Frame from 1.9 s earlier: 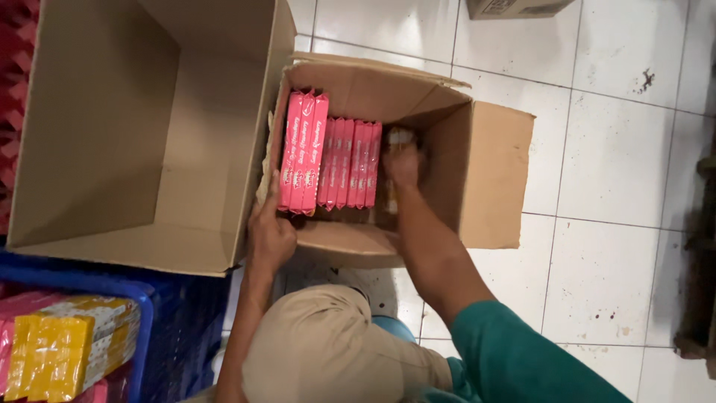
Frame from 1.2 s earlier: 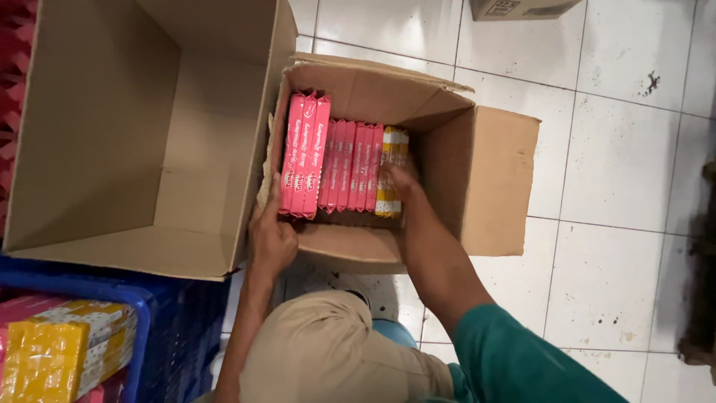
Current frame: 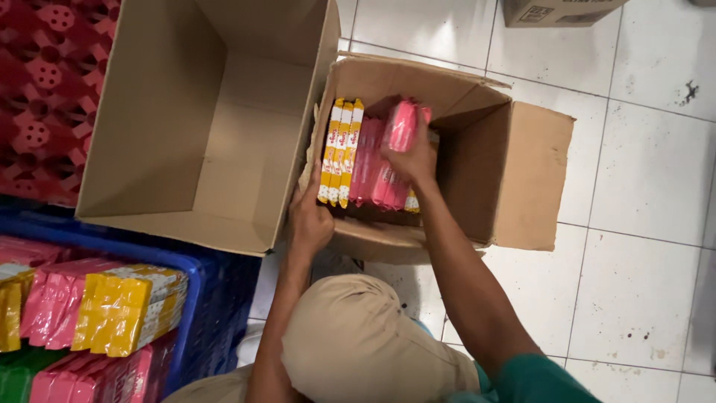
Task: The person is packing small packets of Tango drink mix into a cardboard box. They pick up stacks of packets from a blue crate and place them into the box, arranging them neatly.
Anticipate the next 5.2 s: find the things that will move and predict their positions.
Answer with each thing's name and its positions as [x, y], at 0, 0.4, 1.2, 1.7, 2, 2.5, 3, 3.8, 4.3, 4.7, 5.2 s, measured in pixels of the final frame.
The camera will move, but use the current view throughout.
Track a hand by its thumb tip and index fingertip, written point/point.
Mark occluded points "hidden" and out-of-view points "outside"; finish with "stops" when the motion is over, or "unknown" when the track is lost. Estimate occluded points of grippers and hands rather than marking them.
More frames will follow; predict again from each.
pink Tango packet stack: [401, 154] [373, 158] [369, 158] [365, 152] stops
pink Tango packet stack: hidden hidden hidden hidden outside outside outside outside [327, 214] [397, 173] [381, 207]
left hand: [320, 211]/[320, 163] [319, 214]/[318, 167] [325, 222]/[320, 166] [325, 212]/[324, 200] [325, 245]/[316, 224] outside outside outside [277, 352]/[240, 257] [301, 240]/[311, 211] [314, 218]/[319, 190]
right hand: [373, 150]/[417, 106] [351, 147]/[391, 114] [352, 165]/[391, 144] [362, 140]/[361, 130] [294, 145]/[288, 126] [130, 296]/[139, 280] [142, 307]/[124, 305] [123, 364]/[83, 330] [331, 264]/[322, 174] [407, 200]/[400, 130] [389, 230]/[361, 180]

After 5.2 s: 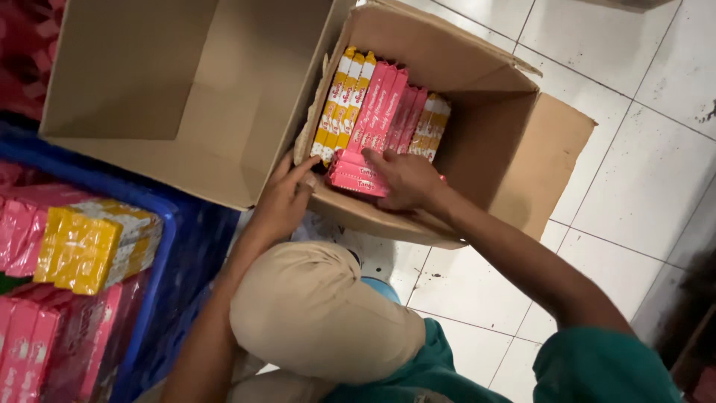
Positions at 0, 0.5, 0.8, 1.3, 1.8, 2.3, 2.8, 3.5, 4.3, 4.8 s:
pink Tango packet stack: [378, 179] [418, 124] [406, 131] [405, 119] [402, 131] [412, 129] stops
left hand: [309, 185]/[319, 156] [309, 184]/[310, 135] [305, 183]/[309, 138] [310, 179]/[316, 134] [315, 185]/[317, 138] [308, 204]/[320, 180] outside outside outside outside
right hand: [382, 206]/[363, 150] [407, 108]/[448, 101] [388, 121]/[429, 113] [385, 114]/[414, 103] [383, 123]/[427, 111] [221, 225]/[184, 189] [150, 272]/[135, 261] [147, 262]/[132, 252] [129, 285]/[117, 268] outside

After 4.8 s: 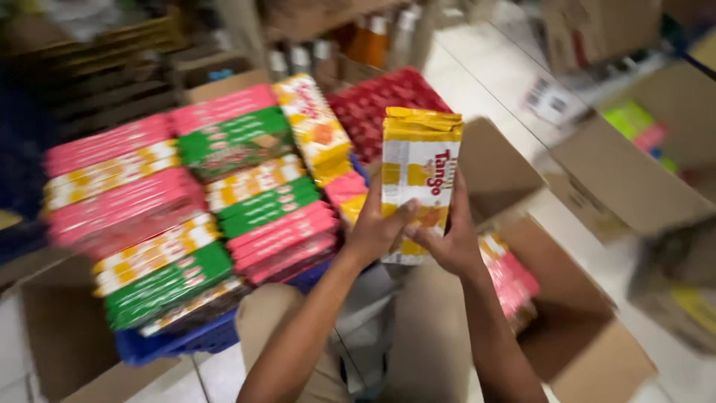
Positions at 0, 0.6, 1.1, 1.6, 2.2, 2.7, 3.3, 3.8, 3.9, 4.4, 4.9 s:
yellow and white Tango packet stack: [418, 185] [575, 305] [545, 313] [537, 317] [542, 315] [521, 326] [542, 316] [532, 317] stops
left hand: [425, 200]/[405, 160] [477, 258]/[480, 251] [456, 277]/[471, 259] [466, 274]/[481, 256] [452, 277]/[466, 259] [467, 277]/[482, 258] [466, 281]/[482, 259] [463, 270]/[460, 276] [452, 263]/[450, 268] [334, 289]/[336, 266] [150, 229]/[122, 186]
right hand: [410, 229]/[455, 159] [555, 290]/[595, 294] [523, 309]/[552, 309] [521, 304]/[517, 321] [555, 292]/[541, 298] [530, 307]/[522, 307] [542, 293]/[552, 289] [513, 291]/[520, 279] [513, 269]/[522, 257] [375, 225]/[375, 205] [353, 238]/[353, 226]

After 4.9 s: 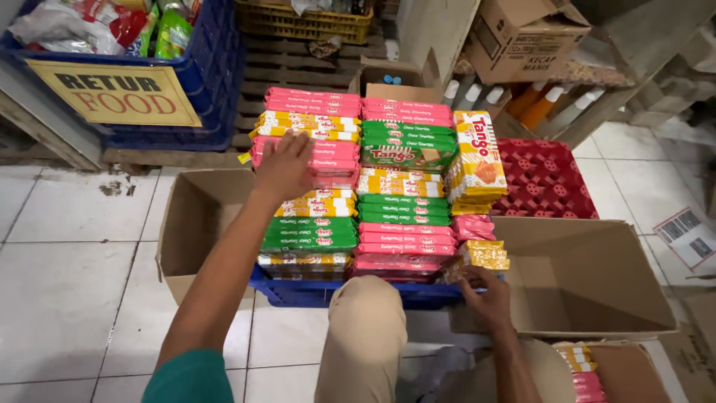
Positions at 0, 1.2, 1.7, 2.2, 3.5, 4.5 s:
pink Tango packet stack: [308, 157] [517, 255] outside outside [624, 391] [604, 378]
left hand: [315, 186]/[313, 144] [510, 280]/[493, 225] [604, 388]/[624, 371] [534, 363]/[548, 354] [545, 365]/[565, 352] [535, 363]/[555, 350]
right hand: [459, 280]/[464, 269] [520, 325]/[542, 260] outside outside [605, 399]/[629, 375] [592, 367]/[628, 378]

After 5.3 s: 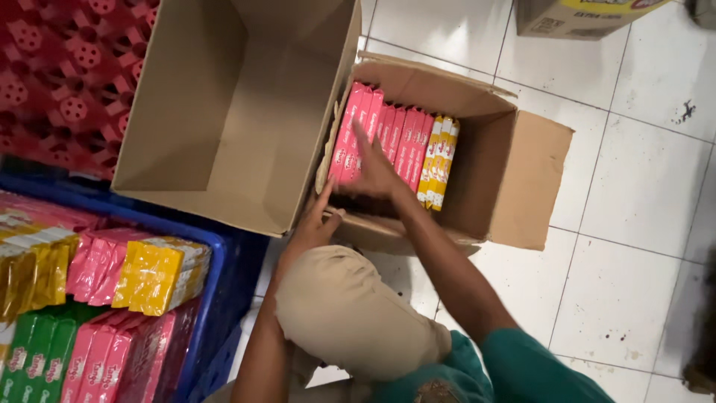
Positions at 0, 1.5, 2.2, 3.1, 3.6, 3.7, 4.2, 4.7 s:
yellow and white Tango packet stack: outside outside outside outside [324, 138] [381, 135] [404, 146] [394, 130]
left hand: [340, 213]/[336, 172] [296, 275]/[295, 262] outside outside [340, 279]/[277, 183] [323, 233]/[301, 170] [333, 207]/[324, 174] [335, 209]/[324, 180]
right hand: [331, 182]/[349, 112] [197, 298]/[173, 278] [206, 276]/[190, 265] [172, 268]/[154, 222] [332, 185]/[374, 98] [386, 181]/[432, 99] [394, 153]/[431, 116] [363, 148]/[391, 117]

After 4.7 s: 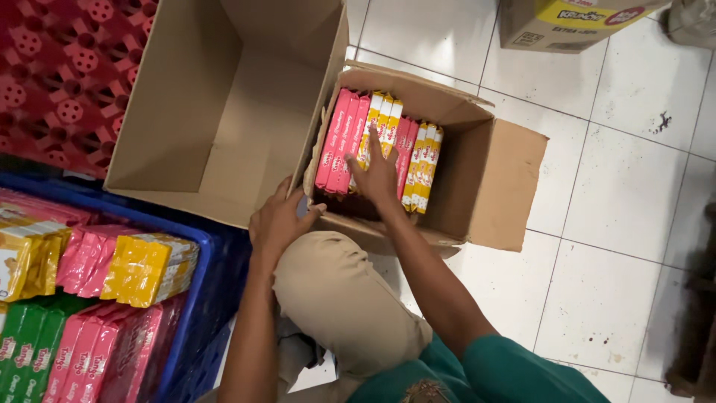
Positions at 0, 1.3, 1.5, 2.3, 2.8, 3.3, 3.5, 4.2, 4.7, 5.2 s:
green Tango packet stack: outside outside outside outside outside outside outside outside [401, 159] [416, 154]
left hand: [319, 213]/[309, 186] [325, 213]/[310, 187] [322, 213]/[307, 190] [246, 239]/[243, 226] outside outside outside outside [336, 214]/[324, 161] [321, 215]/[321, 182]
right hand: [347, 157]/[374, 128] [338, 197]/[334, 150] [332, 201]/[333, 151] [184, 284]/[166, 266] [184, 266]/[169, 250] [168, 279]/[157, 260] [174, 277]/[166, 257] [163, 330]/[150, 246] [394, 212]/[421, 155] [402, 162]/[446, 141]

